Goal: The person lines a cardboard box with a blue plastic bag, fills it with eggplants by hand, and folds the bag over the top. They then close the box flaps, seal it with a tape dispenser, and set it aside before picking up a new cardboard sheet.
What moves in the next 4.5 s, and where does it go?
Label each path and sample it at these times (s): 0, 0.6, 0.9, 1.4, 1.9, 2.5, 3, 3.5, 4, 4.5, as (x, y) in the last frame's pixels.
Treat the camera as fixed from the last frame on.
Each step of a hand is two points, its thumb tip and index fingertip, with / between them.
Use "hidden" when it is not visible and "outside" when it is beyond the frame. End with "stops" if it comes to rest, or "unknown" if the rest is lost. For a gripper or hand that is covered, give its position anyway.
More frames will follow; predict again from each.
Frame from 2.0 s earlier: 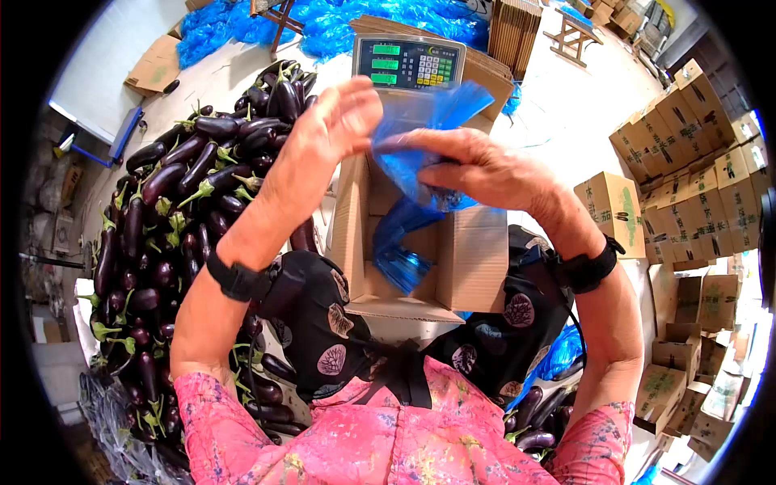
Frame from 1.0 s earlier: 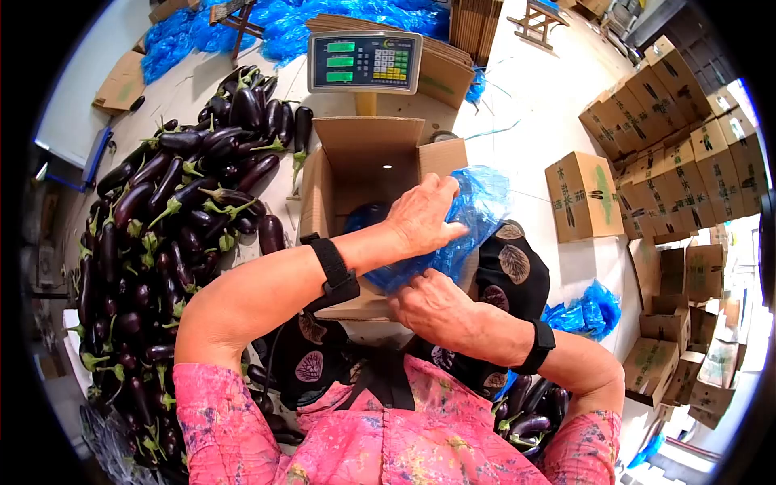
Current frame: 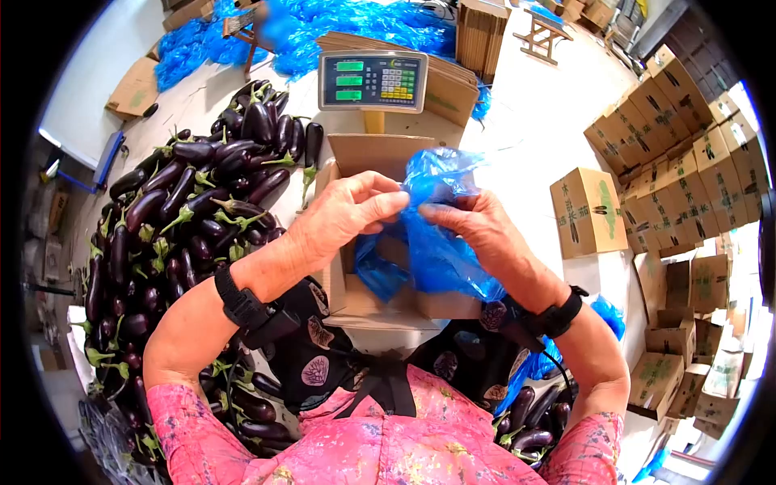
blue plastic bag: (434, 224) (345, 199) (355, 239) (360, 211) (372, 178) (381, 195) (380, 181) (365, 176) (334, 228) (343, 262)
left hand: (402, 198)/(401, 198) (270, 159)/(278, 152) (270, 222)/(270, 223) (276, 168)/(276, 171) (300, 120)/(298, 125) (319, 229)/(325, 232) (363, 185)/(356, 148) (369, 204)/(369, 195) (284, 301)/(296, 285) (266, 333)/(278, 326)
right hand: (425, 208)/(416, 200) (428, 205)/(417, 201) (467, 193)/(461, 198) (494, 152)/(490, 154) (466, 125)/(467, 131) (474, 203)/(470, 202) (446, 197)/(447, 189) (402, 207)/(376, 169) (434, 292)/(424, 287) (441, 370)/(439, 365)

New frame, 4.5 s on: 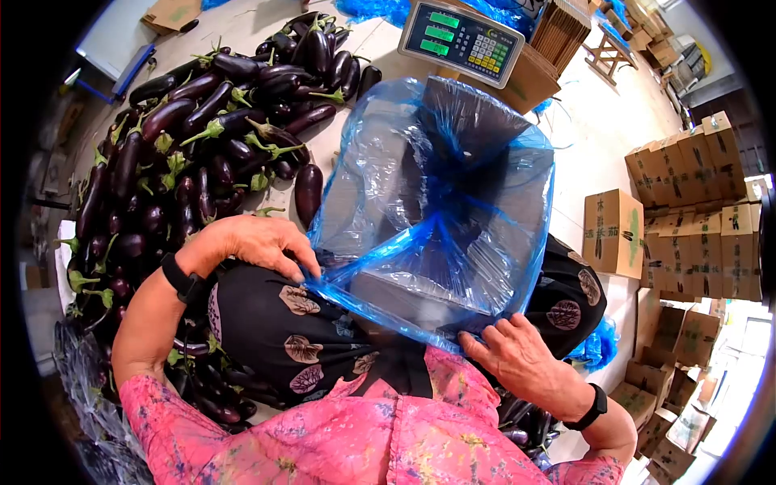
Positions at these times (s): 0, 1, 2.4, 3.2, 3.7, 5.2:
blue plastic bag: (434, 218) (441, 216) (437, 213) (430, 183) stops
open cardboard box: (434, 218) (441, 220) (436, 215) (429, 185) stops
plump purple eggplant: hidden hidden hidden (241, 376) (241, 376) (178, 281)
left hand: (301, 281)/(315, 275) (343, 241)/(353, 224) (376, 206)/(371, 144) (302, 291)/(302, 286) (259, 383)/(246, 384) (192, 305)/(182, 251)
right hand: (488, 355)/(485, 349) (546, 268)/(554, 256) (446, 265)/(440, 245) (394, 265)/(384, 246) (429, 252)/(424, 233) (374, 211)/(377, 208)

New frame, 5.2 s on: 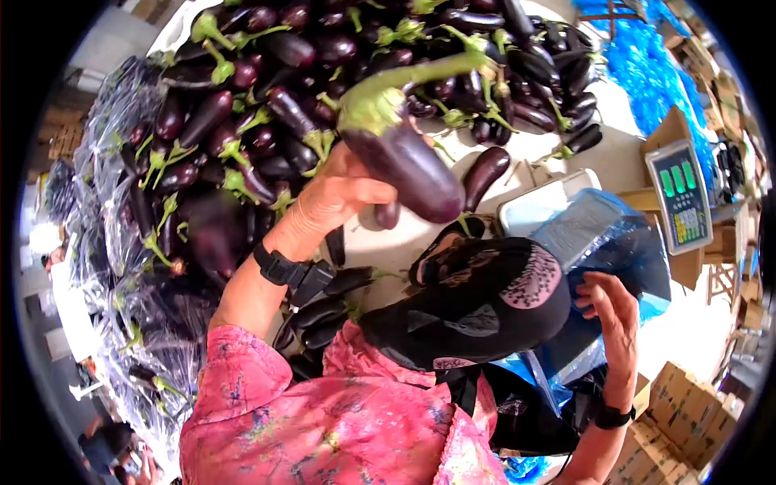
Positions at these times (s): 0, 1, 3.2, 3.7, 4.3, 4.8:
dark purple eggplant: (298, 228) (298, 228) (583, 279) hidden hidden hidden
dark glossy eggplant: (348, 280) (348, 280) (348, 280) (358, 277) (404, 204) (640, 268)
left hand: (393, 200)/(410, 127) (310, 258)/(295, 248) (397, 203)/(399, 201) (361, 290)/(362, 263) (405, 155)/(440, 176) (624, 218)/(620, 212)
right hand: (596, 287)/(586, 277) (591, 285)/(580, 283) (575, 282)/(581, 286) (568, 288)/(583, 288) (603, 269)/(600, 257) (640, 277)/(637, 250)

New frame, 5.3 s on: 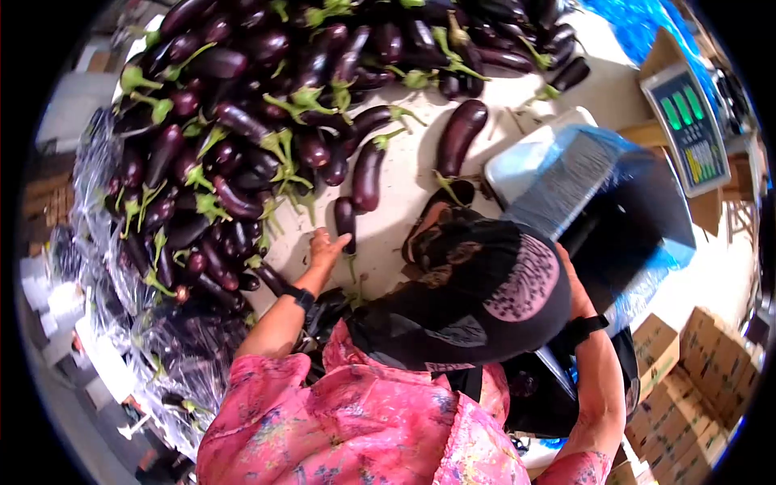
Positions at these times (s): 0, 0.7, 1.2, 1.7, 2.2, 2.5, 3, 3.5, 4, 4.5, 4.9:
smooth dark eggplant: (346, 223) (373, 175) (595, 255) (587, 212) (613, 261) (583, 251) hidden hidden hidden hidden hidden
thick purple eggplant: (164, 154) (164, 154) (164, 154) (164, 154) (164, 154) (164, 154) (163, 153) (300, 140) (630, 316) (567, 292) hidden
left hand: (348, 235)/(329, 229) (363, 216)/(357, 165) (565, 238)/(599, 194) (577, 132)/(565, 110) (540, 156)/(543, 151) (402, 192)/(410, 189) (183, 163)/(157, 151) (300, 172)/(298, 113) (646, 268)/(689, 274) (559, 207)/(581, 199) (458, 208)/(465, 199)
right hand: (534, 252)/(533, 244) (579, 233)/(572, 242) (609, 253)/(596, 222) (624, 183)/(560, 184) (628, 259)/(611, 234) (578, 260)/(569, 258) (558, 263)/(566, 256) (570, 265)/(580, 269) (659, 283)/(643, 254) (577, 271)/(588, 262) (562, 287)/(582, 265)

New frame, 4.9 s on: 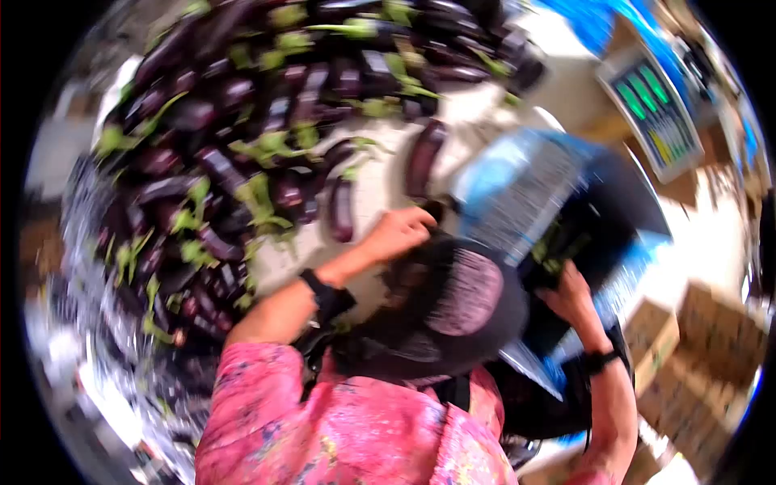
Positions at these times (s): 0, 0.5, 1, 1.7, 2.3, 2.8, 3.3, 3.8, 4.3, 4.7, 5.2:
slender curved eggplant: (218, 242) (218, 242) (210, 239) (292, 344) (298, 378) stops
long reddish-purple eggplant: hidden (170, 336) (170, 336) (170, 336) (170, 339) (244, 320) (344, 243) (610, 295) (597, 267) hidden hidden
left hand: (425, 232)/(432, 222) (307, 282)/(307, 274) (233, 243)/(216, 250) (293, 358)/(282, 347) (173, 334)/(182, 333) (247, 345)/(267, 324) (312, 260)/(298, 166) (516, 220)/(541, 113) (430, 194)/(438, 168) (326, 237)/(329, 218) (113, 284)/(118, 285)
right hand: (540, 292)/(558, 267) (557, 238)/(561, 240) (559, 260)/(557, 264) (560, 269)/(558, 270) (549, 260)/(549, 259) (554, 247)/(552, 243) (619, 257)/(546, 240) (624, 343)/(582, 259) (596, 259)/(594, 239) (529, 234)/(547, 207) (534, 245)/(549, 220)

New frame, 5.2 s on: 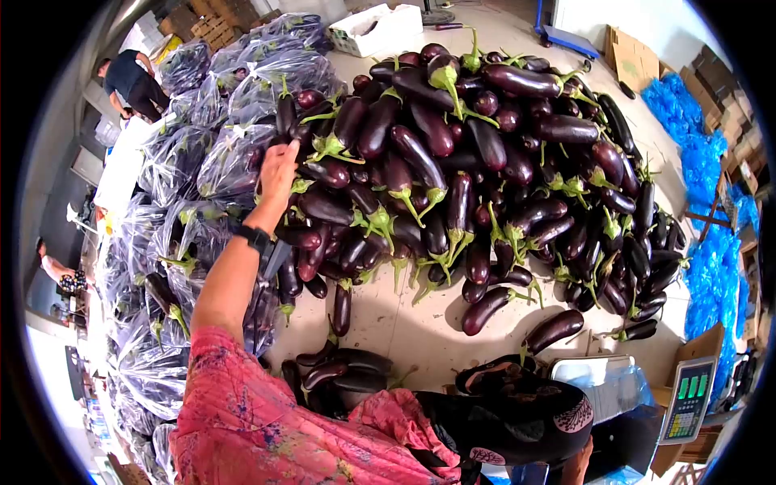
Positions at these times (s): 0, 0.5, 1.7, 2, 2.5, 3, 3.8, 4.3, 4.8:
long dark eggplant: (273, 166) (273, 166) (274, 162) (309, 191) (668, 429) (598, 448) (591, 440) (592, 446) hidden
large purple eggplant: hidden hidden (425, 332) (425, 332) (425, 332) (425, 332) (429, 331) (603, 299) (610, 459)
left hand: (298, 146)/(292, 149) (359, 179)/(365, 162) (277, 184)/(257, 178) (297, 209)/(316, 213) (630, 461)/(652, 413) (566, 327)/(566, 316) (419, 338)/(426, 319) (604, 314)/(598, 288) (612, 472)/(625, 439)
right hand: (573, 433)/(588, 426) (579, 448)/(581, 438) (572, 456)/(574, 447) (590, 446)/(590, 439) (665, 467)/(674, 432) (606, 442)/(603, 443) (589, 435)/(602, 450) (558, 455)/(587, 452) (526, 480)/(533, 474)

